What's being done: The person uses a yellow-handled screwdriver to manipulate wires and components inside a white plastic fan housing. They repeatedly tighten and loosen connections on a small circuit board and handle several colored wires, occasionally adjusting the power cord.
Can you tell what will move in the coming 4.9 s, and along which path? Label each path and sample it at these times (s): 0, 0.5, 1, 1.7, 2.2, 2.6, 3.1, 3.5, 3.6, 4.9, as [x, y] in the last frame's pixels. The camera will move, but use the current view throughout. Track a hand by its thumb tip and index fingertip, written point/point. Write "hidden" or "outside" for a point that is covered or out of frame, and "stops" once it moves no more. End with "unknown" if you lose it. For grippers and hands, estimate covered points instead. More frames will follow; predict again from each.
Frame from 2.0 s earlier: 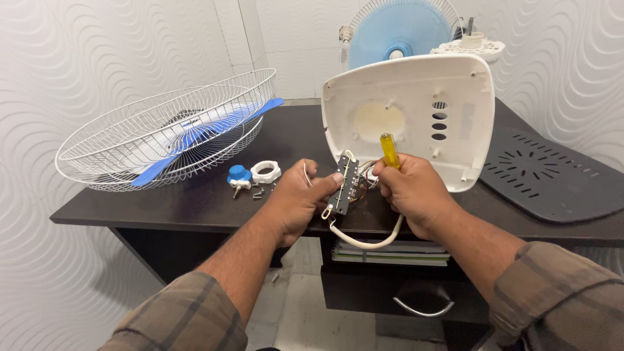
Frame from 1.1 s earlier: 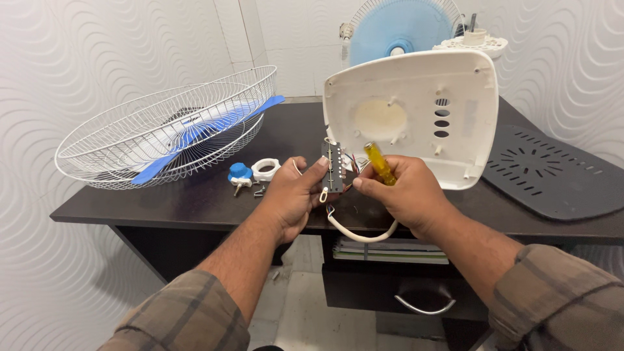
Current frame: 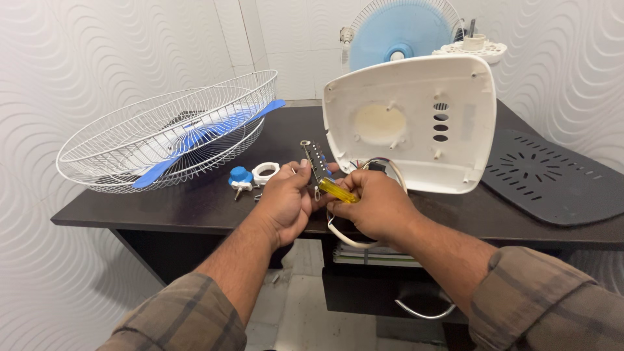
yellow-handled screwdriver: [340, 192] [338, 190] [338, 195] [378, 164] [392, 153] [384, 158] [385, 156] [381, 157] [381, 157] [371, 164]
black switch board with blue buttons: [318, 168] [313, 166] [314, 167] [332, 171] [335, 177] [323, 175] [323, 171] [326, 168] [325, 170] [340, 182]
white power cord with colored wires: [354, 244] [355, 244] [355, 246] [379, 238] [380, 233] [383, 235] [383, 234] [381, 234] stops
left hand: [302, 159]/[314, 166] [301, 156]/[323, 160] [299, 159]/[319, 163] [323, 161]/[324, 163] [331, 171]/[327, 162] [313, 167]/[331, 162] [317, 161]/[326, 155] [332, 176]/[323, 161] [333, 177]/[325, 163] [349, 196]/[336, 177]
right hand: [331, 211]/[341, 205] [328, 209]/[314, 195] [324, 212]/[322, 200] [361, 177]/[356, 154] [373, 168]/[369, 153] [365, 167]/[361, 172] [364, 168]/[363, 171] [362, 172]/[363, 169] [361, 172]/[362, 169] [353, 176]/[356, 179]

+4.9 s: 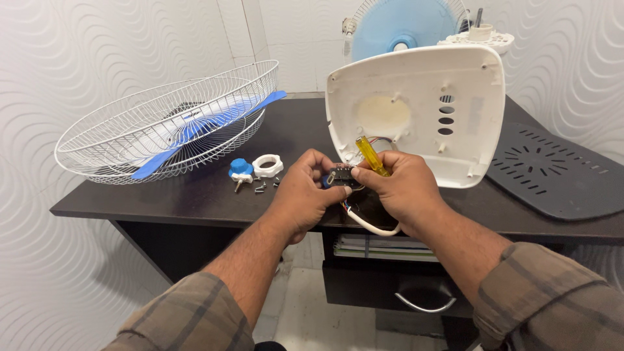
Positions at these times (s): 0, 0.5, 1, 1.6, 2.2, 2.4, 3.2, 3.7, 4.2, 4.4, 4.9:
left hand: [349, 191]/[336, 172] [350, 189]/[337, 171] [353, 191]/[339, 171] [352, 189]/[339, 171] [351, 192]/[341, 172] [352, 193]/[342, 171] [355, 193]/[346, 173] [354, 196]/[347, 173] [354, 198]/[346, 175] [353, 201]/[345, 176] [339, 177]/[348, 176]
right hand: [353, 171]/[356, 174] [355, 171]/[361, 174] [355, 171]/[360, 175] [354, 173]/[357, 175] [352, 174]/[354, 176] [352, 173]/[352, 176] [353, 170]/[354, 173] [352, 172]/[351, 173] [351, 173]/[350, 175] [354, 175]/[354, 165] [350, 184]/[345, 177]

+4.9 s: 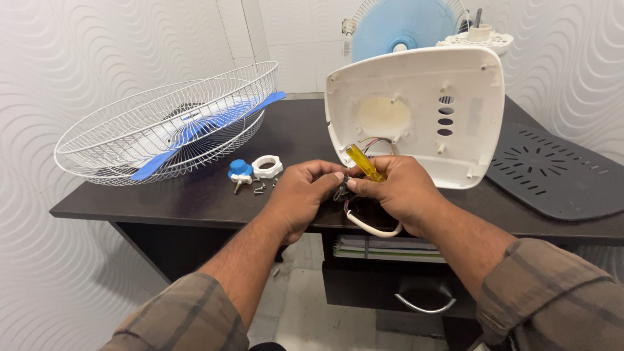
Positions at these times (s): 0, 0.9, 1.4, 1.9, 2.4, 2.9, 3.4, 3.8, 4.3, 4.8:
yellow-handled screwdriver: [366, 165] [392, 144] [379, 147] [381, 148] [387, 147] [388, 145] [388, 145] [391, 145] [390, 144] [386, 148]
black switch board with blue buttons: [341, 188] [344, 171] [346, 172] [349, 179] [349, 177] [352, 177] [353, 179] [351, 177] [353, 180] [350, 184]
left hand: [339, 178]/[349, 176] [324, 164]/[337, 169] [327, 164]/[338, 168] [331, 170]/[340, 177] [332, 172]/[333, 169] [338, 177]/[339, 179] [341, 181]/[340, 178] [337, 179]/[340, 167] [345, 179]/[345, 173] [337, 176]/[339, 181]
right hand: [351, 184]/[346, 178] [370, 161]/[371, 157] [362, 144]/[359, 172] [361, 161]/[362, 166] [363, 159]/[372, 166] [366, 157]/[377, 163] [366, 158]/[374, 164] [367, 157]/[374, 162] [366, 157]/[376, 163] [363, 160]/[372, 166]

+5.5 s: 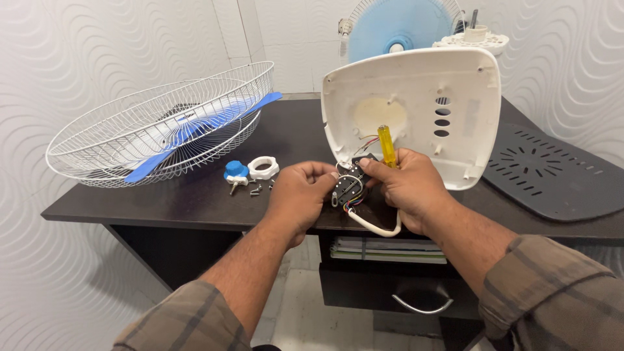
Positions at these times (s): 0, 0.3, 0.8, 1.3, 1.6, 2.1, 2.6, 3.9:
left hand: [336, 175]/[340, 177] [330, 180]/[337, 169] [342, 184]/[345, 173] [338, 177]/[341, 178] [337, 176]/[340, 179] [335, 179]/[342, 174] [343, 185]/[352, 184] [339, 175]/[341, 182]

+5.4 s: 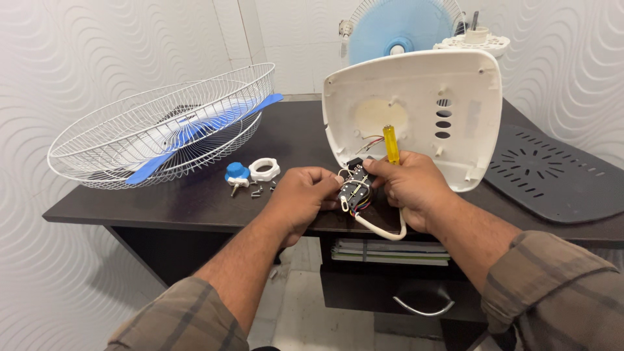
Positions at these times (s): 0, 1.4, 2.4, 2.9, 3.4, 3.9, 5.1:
black switch board with blue buttons: [355, 186] [356, 185] [355, 183] [355, 184] [355, 186] [356, 177] [311, 153]
left hand: [341, 178]/[344, 187] [336, 170]/[347, 189] [346, 182]/[344, 182] [342, 179]/[344, 184] [343, 184]/[343, 188] [349, 181]/[343, 173] [300, 158]/[305, 156]

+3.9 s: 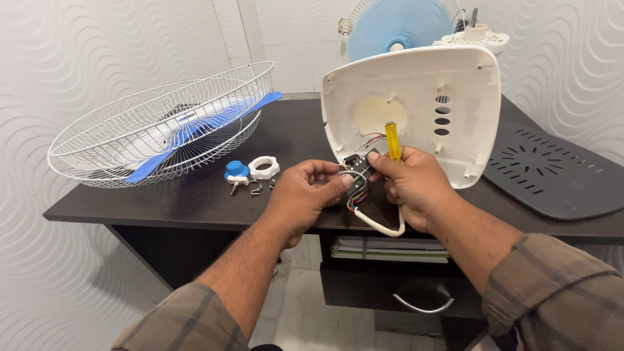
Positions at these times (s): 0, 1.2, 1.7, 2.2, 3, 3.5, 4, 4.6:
black switch board with blue buttons: [356, 175] [311, 151] [319, 163] [323, 161] [328, 162] [334, 159] [324, 163] [324, 175]
left hand: [349, 179]/[343, 171] [300, 157]/[304, 154] [315, 169]/[305, 159] [325, 180]/[306, 161] [333, 177]/[325, 155] [333, 170]/[327, 151] [333, 171]/[318, 159] [330, 182]/[319, 158]
right hand: [374, 155]/[379, 162] [372, 163]/[374, 160] [386, 152]/[386, 160] [377, 170]/[379, 166] [375, 163]/[375, 160] [374, 163]/[377, 161] [372, 170]/[380, 153] [378, 166]/[384, 155]

